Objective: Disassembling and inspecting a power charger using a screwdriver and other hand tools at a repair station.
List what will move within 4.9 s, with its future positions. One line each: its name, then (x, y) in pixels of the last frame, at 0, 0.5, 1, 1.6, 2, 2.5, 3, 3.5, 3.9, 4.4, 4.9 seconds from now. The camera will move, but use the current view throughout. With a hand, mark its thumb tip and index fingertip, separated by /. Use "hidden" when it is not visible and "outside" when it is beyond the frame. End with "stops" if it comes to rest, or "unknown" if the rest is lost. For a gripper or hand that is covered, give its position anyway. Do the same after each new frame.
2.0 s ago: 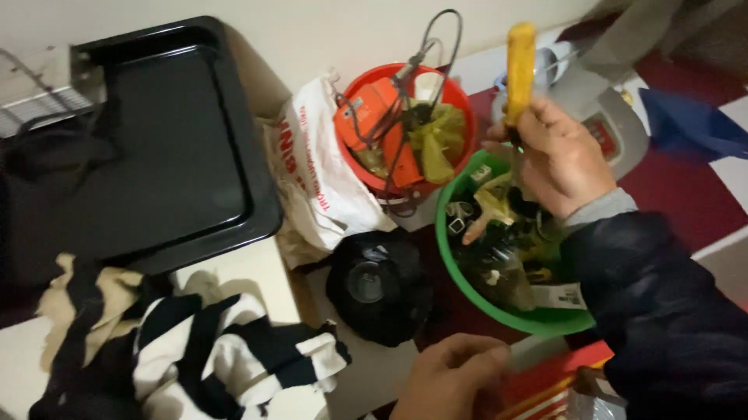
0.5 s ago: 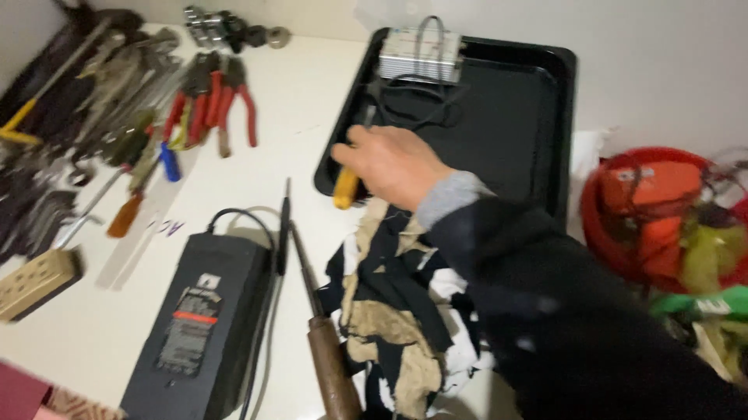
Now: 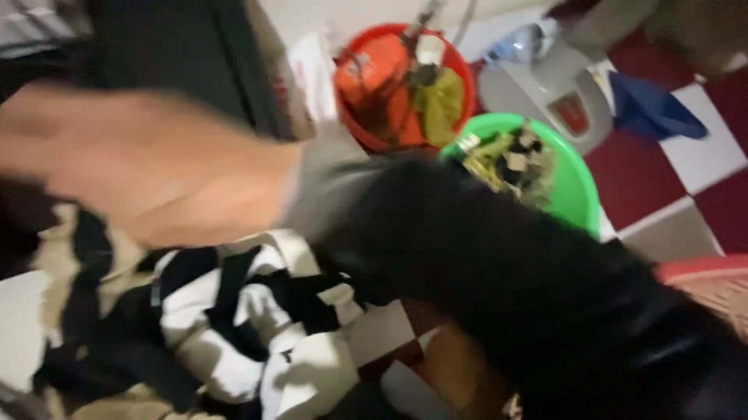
yellow socket and bit case with clear lid: hidden hidden hidden hidden hidden hidden hidden hidden hidden (556, 220) (602, 212)
right hand: (97, 162)/(40, 129) (546, 182)/(545, 173) (545, 239)/(553, 240) (545, 248)/(542, 255) (554, 231)/(545, 210) (548, 249)/(548, 254) (526, 239)/(532, 231) (523, 243)/(530, 235) (528, 236)/(533, 220) (552, 225)/(575, 219) (605, 231)/(639, 191)

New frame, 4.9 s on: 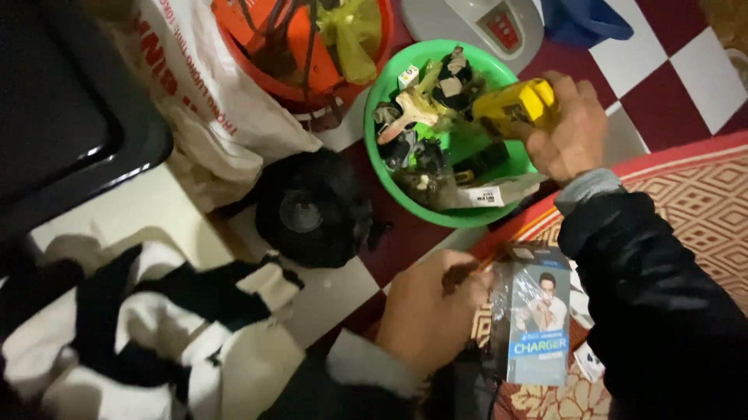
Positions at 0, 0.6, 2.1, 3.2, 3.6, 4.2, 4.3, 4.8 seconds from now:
yellow socket and bit case with clear lid: (514, 108) (480, 336) outside outside outside outside outside outside
black, white and beige striped rag: (140, 338) (140, 338) (140, 338) (106, 272) (3, 100) (89, 150) stops
left hand: (483, 285)/(477, 271) outside/(457, 372) outside outside outside outside outside outside
right hand: (519, 127)/(545, 79) (496, 374)/(567, 335) outside (141, 351)/(110, 295) outside outside outside outside

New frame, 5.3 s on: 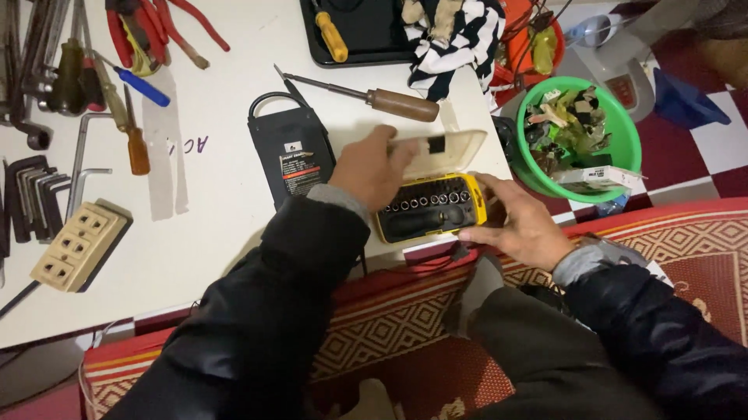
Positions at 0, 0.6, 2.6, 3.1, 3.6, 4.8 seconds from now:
yellow socket and bit case with clear lid: (429, 205) (450, 195) (431, 208) (431, 208) (431, 208) (417, 186)
yellow and black ratchet screwdriver: hidden hidden (645, 131) (633, 153) (563, 194) (502, 171)
left hand: (410, 145)/(393, 132) (403, 176)/(383, 122) unknown
right hand: (459, 239)/(477, 176) (574, 175)/(581, 161) (657, 141)/(667, 141) (637, 190)/(639, 157) (602, 227)/(571, 214) (498, 193)/(513, 172)

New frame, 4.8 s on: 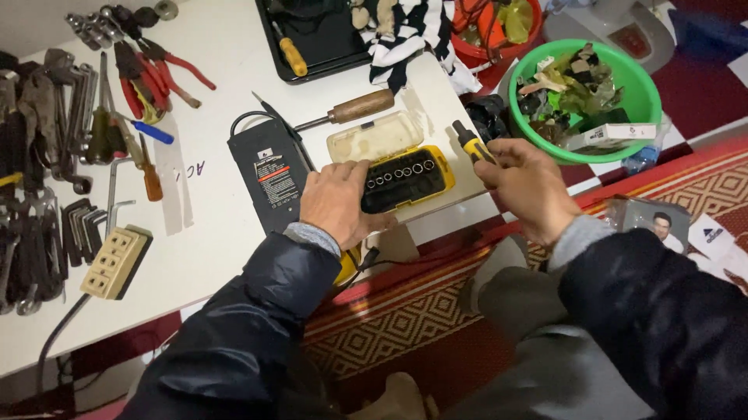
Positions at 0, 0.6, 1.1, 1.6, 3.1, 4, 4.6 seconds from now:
yellow socket and bit case with clear lid: (401, 177) (397, 176) (389, 178) (384, 179) (392, 180) stops
yellow and black ratchet screwdriver: (475, 147) (456, 158) (452, 159) (445, 159) (446, 165) stops
left hand: (392, 220)/(365, 162) (381, 214)/(384, 177) (391, 217)/(385, 220) (387, 216)/(377, 217) (358, 167)/(361, 159) stops
right hand: (472, 168)/(489, 146) (457, 176)/(462, 149) (424, 195)/(441, 142) (418, 204)/(432, 148) (427, 212)/(431, 154) stops

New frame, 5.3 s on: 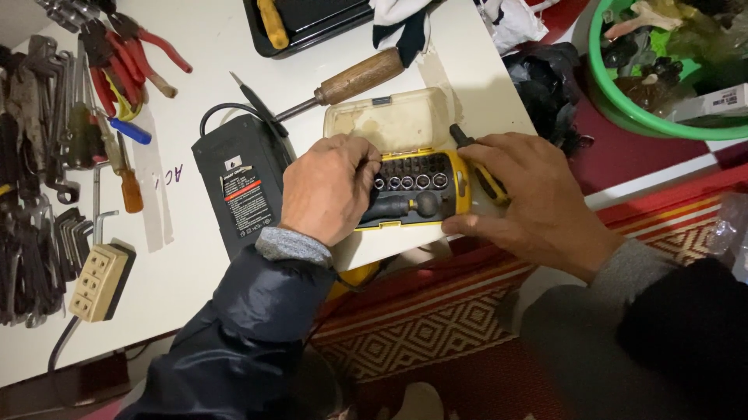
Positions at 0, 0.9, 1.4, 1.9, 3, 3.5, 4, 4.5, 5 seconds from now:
yellow and black ratchet screwdriver: (480, 169) (485, 170) (485, 168) (492, 158) (457, 165) (449, 174) (442, 183) (439, 182) (439, 176)
small metal screwdriver bit: hidden hidden hidden (379, 140) (375, 150) (378, 151) (376, 151) (376, 157) (377, 161)
left hand: (365, 166)/(369, 164) (369, 166)/(375, 162) (368, 163)/(370, 160) (362, 140)/(368, 133) (363, 150)/(370, 125) (362, 149)/(369, 129) (368, 155)/(372, 136) (365, 164)/(374, 146) (358, 168)/(375, 152)
right hand: (449, 233)/(461, 151) (450, 231)/(466, 152) (452, 231)/(466, 150) (484, 182)/(490, 142) (486, 157)/(461, 144) (478, 163)/(448, 151) (468, 170)/(438, 159) (461, 181)/(435, 167) (462, 164)/(440, 170)

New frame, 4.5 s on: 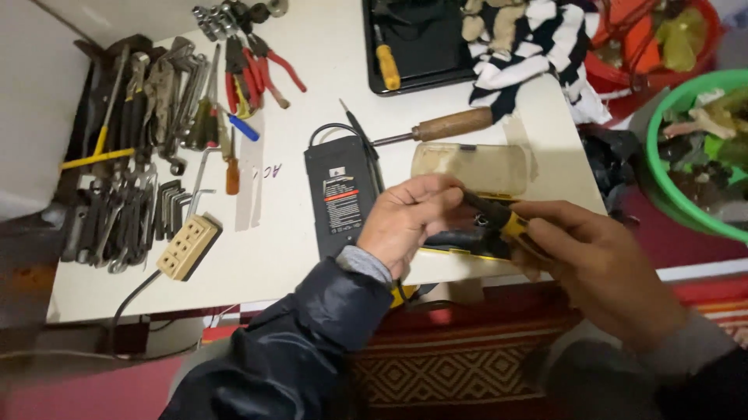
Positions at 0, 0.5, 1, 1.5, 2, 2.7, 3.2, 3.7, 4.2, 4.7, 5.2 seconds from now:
yellow and black ratchet screwdriver: (514, 226) (519, 221) (448, 204) (349, 213) (345, 215) (334, 212) (347, 203) (404, 203) (444, 277) (464, 289) (657, 300)
small metal screwdriver bit: (460, 194) (464, 198) (391, 218) (318, 237) (319, 237) (319, 234) (331, 229) (354, 227) (411, 273) (426, 280) hidden
left hand: (451, 198)/(459, 184) (451, 201)/(463, 190) (331, 202)/(313, 178) (348, 240)/(330, 214) (347, 242)/(330, 215) (342, 242)/(326, 214) (342, 243)/(325, 213) (331, 237)/(343, 225) (400, 279)/(409, 269) (415, 282)/(421, 276) (412, 206)/(418, 202)
right hand: (537, 228)/(511, 212) (545, 214)/(519, 216) (432, 214)/(437, 186) (341, 213)/(344, 192) (336, 217)/(336, 195) (331, 219)/(327, 192) (353, 210)/(343, 195) (410, 188)/(406, 184) (445, 300)/(429, 267) (459, 301)/(449, 288) (623, 309)/(616, 266)

